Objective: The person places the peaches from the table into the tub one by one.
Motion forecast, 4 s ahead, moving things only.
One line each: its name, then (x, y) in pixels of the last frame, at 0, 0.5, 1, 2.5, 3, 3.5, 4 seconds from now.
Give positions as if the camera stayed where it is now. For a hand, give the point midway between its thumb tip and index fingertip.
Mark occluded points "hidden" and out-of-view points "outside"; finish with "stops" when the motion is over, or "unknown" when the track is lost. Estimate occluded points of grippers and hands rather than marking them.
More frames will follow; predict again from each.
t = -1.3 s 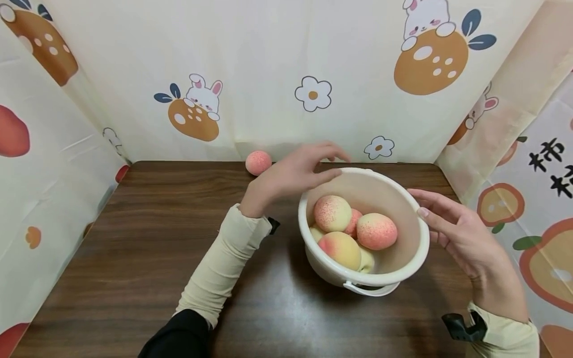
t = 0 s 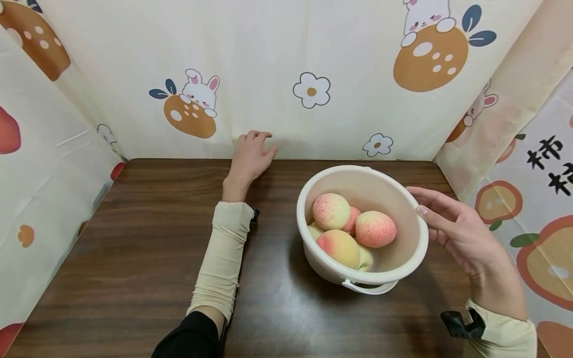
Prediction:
pink peach: hidden (258, 158) (258, 158) (275, 139) (293, 137) (329, 160) (353, 199)
left hand: (273, 141) (266, 149) (265, 153) (286, 139) (305, 138) (341, 163) (368, 209)

